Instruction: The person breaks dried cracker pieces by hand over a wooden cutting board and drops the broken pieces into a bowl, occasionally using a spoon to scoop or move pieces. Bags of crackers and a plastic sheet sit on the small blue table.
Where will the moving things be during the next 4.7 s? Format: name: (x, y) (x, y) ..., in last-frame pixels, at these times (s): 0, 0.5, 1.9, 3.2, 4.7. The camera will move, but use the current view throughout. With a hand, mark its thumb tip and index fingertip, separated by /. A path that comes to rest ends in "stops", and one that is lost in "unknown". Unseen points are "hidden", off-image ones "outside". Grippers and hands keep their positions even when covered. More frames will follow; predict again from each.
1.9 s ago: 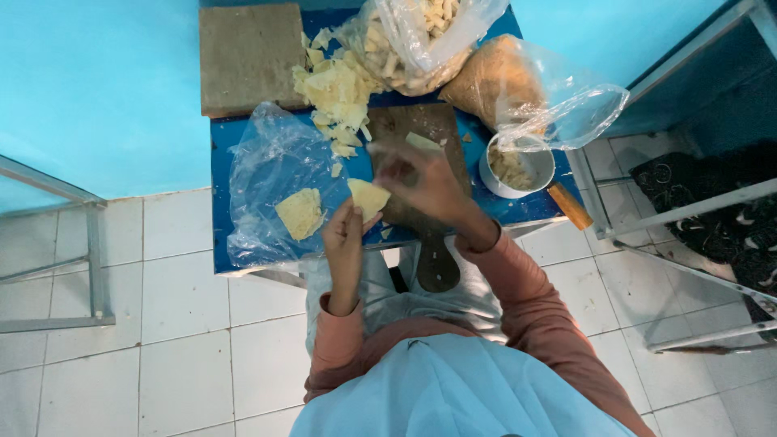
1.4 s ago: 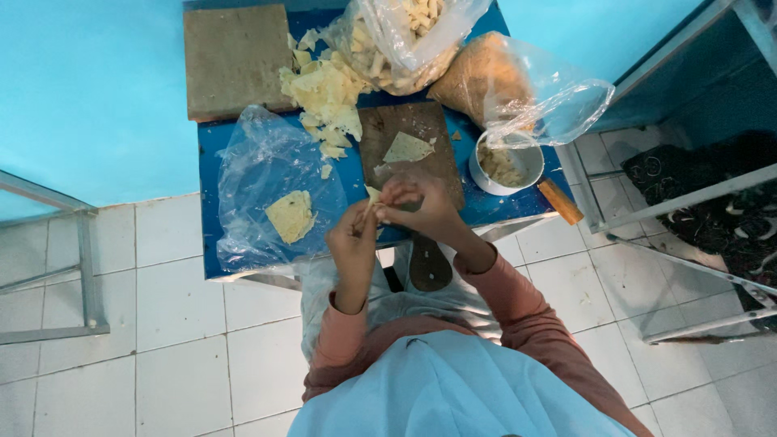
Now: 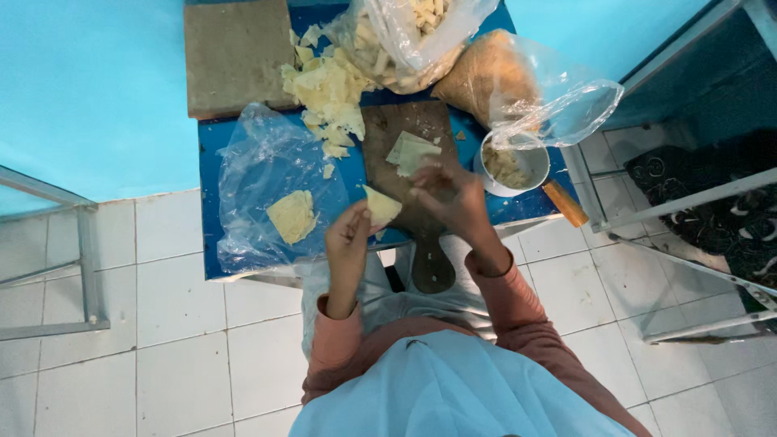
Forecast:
small stack of yellow pastry wrappers: (381, 208) (395, 206) (362, 206) (387, 210) (406, 184)
thick stack of yellow pastry wrappers: (291, 216) (291, 216) (291, 216) (291, 216) (276, 198)
left hand: (365, 213)/(370, 201) (389, 218)/(389, 213) (351, 214)/(350, 212) (375, 215)/(376, 212) (273, 210)/(270, 204)
right hand: (413, 193)/(418, 159) (412, 212)/(419, 183) (434, 173)/(439, 148) (420, 186)/(419, 169) (414, 193)/(419, 178)

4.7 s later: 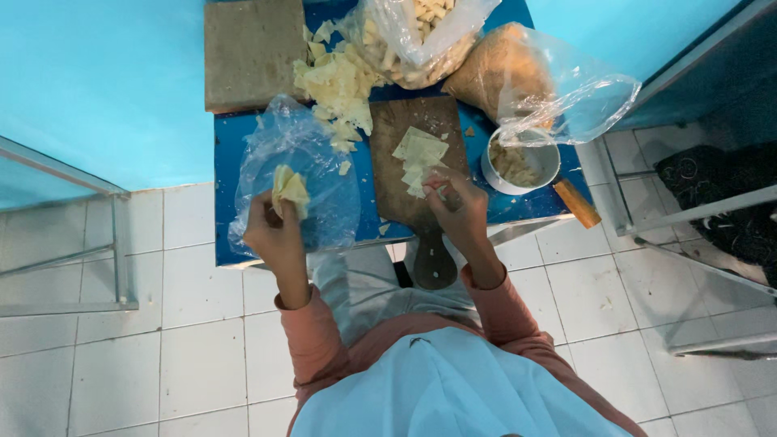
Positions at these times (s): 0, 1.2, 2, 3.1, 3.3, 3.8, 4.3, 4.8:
thick stack of yellow pastry wrappers: (289, 191) (397, 201) (386, 210) (400, 210) (406, 208) (355, 202) (342, 205) (333, 208)
thin pastry wrapper sheet: hidden hidden (432, 203) (426, 188) (426, 188) (426, 188) hidden hidden
left hand: (286, 202)/(284, 197) (396, 215)/(394, 221) (378, 209)/(380, 206) (389, 218)/(398, 220) (405, 223)/(402, 223) (350, 206)/(347, 206) (352, 201)/(342, 187) (403, 204)/(398, 198)
right hand: (425, 190)/(429, 174) (409, 221)/(428, 187) (454, 197)/(455, 172) (404, 233)/(420, 206) (422, 219)/(434, 193) (440, 200)/(437, 183) (447, 207)/(449, 188) (446, 199)/(449, 169)

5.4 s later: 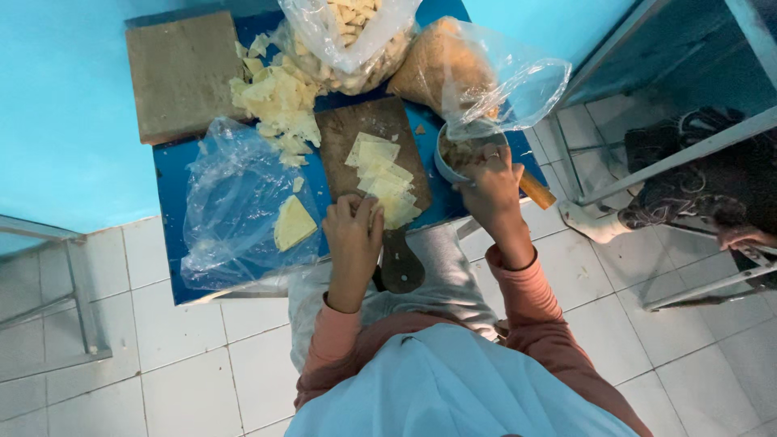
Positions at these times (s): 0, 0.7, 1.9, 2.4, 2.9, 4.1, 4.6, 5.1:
left hand: (381, 211)/(376, 199) (378, 217)/(374, 201) (380, 221)/(383, 204) (380, 221)/(381, 206) (382, 217)/(379, 195) (383, 206)/(377, 183) (384, 206)/(377, 182) (386, 206)/(372, 176)
right hand: (456, 193)/(460, 172) (439, 199)/(440, 173) (417, 207)/(400, 185) (414, 212)/(395, 195) (410, 198)/(384, 183) (412, 177)/(395, 170) (414, 177)/(395, 165) (411, 167)/(391, 152)

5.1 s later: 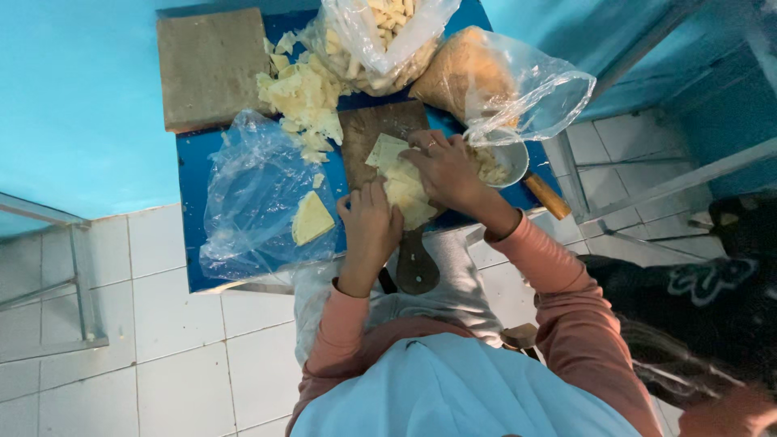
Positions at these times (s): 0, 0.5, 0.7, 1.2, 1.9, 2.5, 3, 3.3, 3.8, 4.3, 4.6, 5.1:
left hand: (397, 209)/(386, 179) (398, 196)/(391, 175) (397, 196)/(391, 176) (395, 191)/(391, 177) (387, 177)/(384, 161) (389, 173)/(387, 160) (390, 171)/(387, 156) (391, 170)/(389, 155) (390, 171)/(388, 153) (387, 175)/(387, 157) (386, 176)/(387, 157) (381, 175)/(379, 158)
right hand: (424, 172)/(406, 157) (425, 168)/(415, 153) (422, 177)/(406, 157) (419, 160)/(415, 143) (420, 148)/(412, 125) (417, 142)/(409, 119) (415, 139)/(407, 115) (411, 143)/(399, 117) (412, 158)/(388, 134) (409, 148)/(388, 125) (411, 145)/(396, 118) (526, 110)/(549, 87)

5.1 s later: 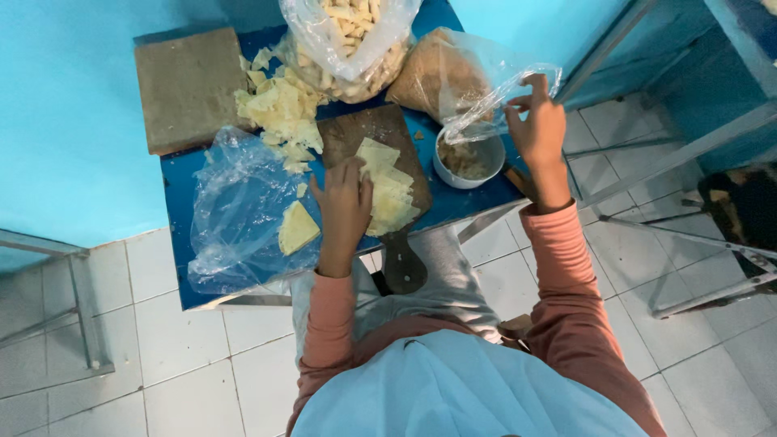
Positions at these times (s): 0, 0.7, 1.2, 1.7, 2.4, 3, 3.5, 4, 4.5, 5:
white plastic spoon: hidden (487, 91) (497, 106) (473, 183) (412, 217) (415, 215) (408, 223) (520, 119) hidden hidden
left hand: (367, 180)/(364, 164) (385, 232)/(366, 219) (382, 232)/(368, 225) (375, 231)/(363, 219) (373, 229)/(354, 212) (378, 226)/(365, 215) (377, 225)/(366, 215) (381, 226)/(374, 220) (383, 230)/(383, 222) (390, 232)/(389, 221)
right hand: (504, 104)/(524, 80) (474, 93)/(485, 72) (518, 103)/(537, 88) (514, 187)/(531, 171) (439, 221)/(448, 214) (443, 221)/(454, 212) (443, 236)/(448, 236) (539, 131)/(565, 109) (409, 226)/(413, 197) (408, 217)/(415, 192)

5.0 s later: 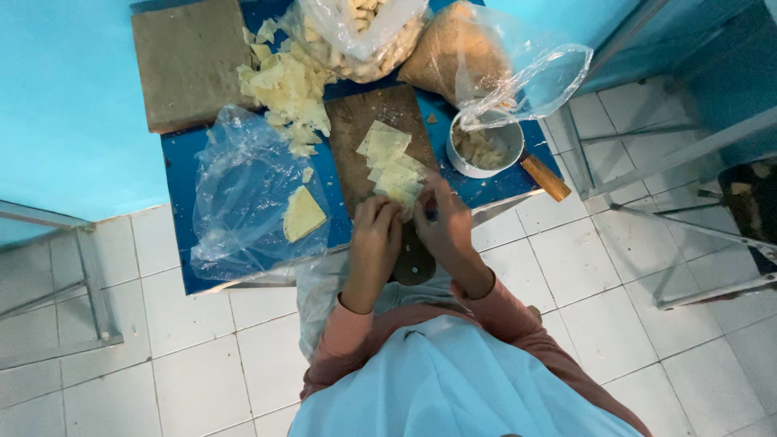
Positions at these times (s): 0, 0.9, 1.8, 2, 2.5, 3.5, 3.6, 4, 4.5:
pale yellow pastry wrapper: (404, 204) (398, 205) (395, 199) (395, 202) (392, 185) (411, 170) (410, 177) (426, 176) hidden
left hand: (397, 217)/(397, 207) (397, 228)/(399, 208) (390, 212)/(392, 206) (392, 215)/(392, 208) (388, 203)/(389, 194) (390, 195)/(377, 167) (397, 194)/(383, 168) (399, 202)/(380, 173) (384, 201)/(365, 187)
right hand: (416, 203)/(424, 177) (409, 216)/(405, 195) (405, 217)/(398, 195) (405, 212)/(398, 181) (400, 202)/(394, 180) (419, 173)/(429, 137) (418, 179)/(425, 143) (432, 177)/(415, 127) (534, 79)/(549, 69)

